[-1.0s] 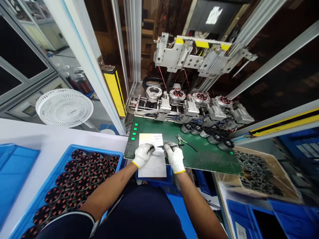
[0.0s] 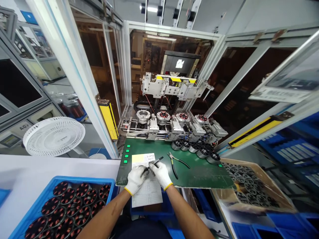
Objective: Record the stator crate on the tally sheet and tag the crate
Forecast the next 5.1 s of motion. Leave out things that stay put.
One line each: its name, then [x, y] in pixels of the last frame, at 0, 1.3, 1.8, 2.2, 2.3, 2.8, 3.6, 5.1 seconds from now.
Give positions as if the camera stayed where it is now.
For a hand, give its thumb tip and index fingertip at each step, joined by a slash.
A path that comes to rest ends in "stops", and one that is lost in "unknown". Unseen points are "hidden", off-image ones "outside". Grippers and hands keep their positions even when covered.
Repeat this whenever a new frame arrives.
black pen: [154, 164] [150, 167] [154, 151] [133, 145] [130, 147] stops
white and yellow tally sheet: [146, 183] [146, 183] [146, 177] [146, 185] [146, 185] [153, 194] [153, 224] hidden
left hand: [146, 171]/[146, 169] [148, 174]/[147, 169] [135, 192]/[132, 198] [138, 195]/[141, 198] [136, 198]/[139, 200] [130, 196]/[136, 180] [137, 208]/[143, 200] unknown
right hand: [150, 164]/[148, 166] [156, 158]/[155, 160] [155, 155]/[155, 151] [134, 150]/[138, 144] [146, 152]/[151, 146] [164, 177]/[161, 166] [142, 202]/[142, 188] unknown

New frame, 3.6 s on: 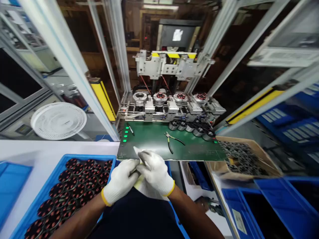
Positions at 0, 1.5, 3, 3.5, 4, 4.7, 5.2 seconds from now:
left hand: [134, 171]/[140, 166] outside unknown

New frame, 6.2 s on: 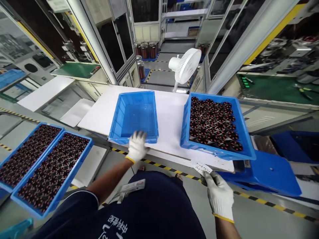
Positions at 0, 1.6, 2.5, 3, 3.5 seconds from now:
small handwritten paper tag: [202, 169] [144, 157] [119, 131] [118, 130] [113, 130]
empty blue plastic crate: [135, 118] [122, 120] [127, 128] [125, 129] [122, 130]
left hand: [149, 149]/[146, 136] [93, 133]/[98, 130] [75, 135]/[89, 131] [73, 132]/[92, 126] [81, 130]/[93, 123]
right hand: [204, 173]/[204, 174] [150, 159]/[151, 161] [125, 129]/[126, 128] [121, 128]/[129, 121] [113, 138]/[119, 123]

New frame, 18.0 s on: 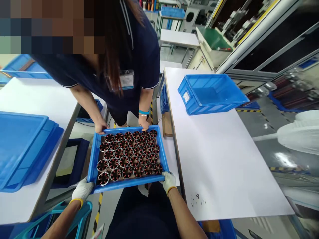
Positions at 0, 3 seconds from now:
blue crate filled with stators: [129, 158] [171, 156]
left hand: [94, 184]/[94, 182] [138, 162]/[135, 162]

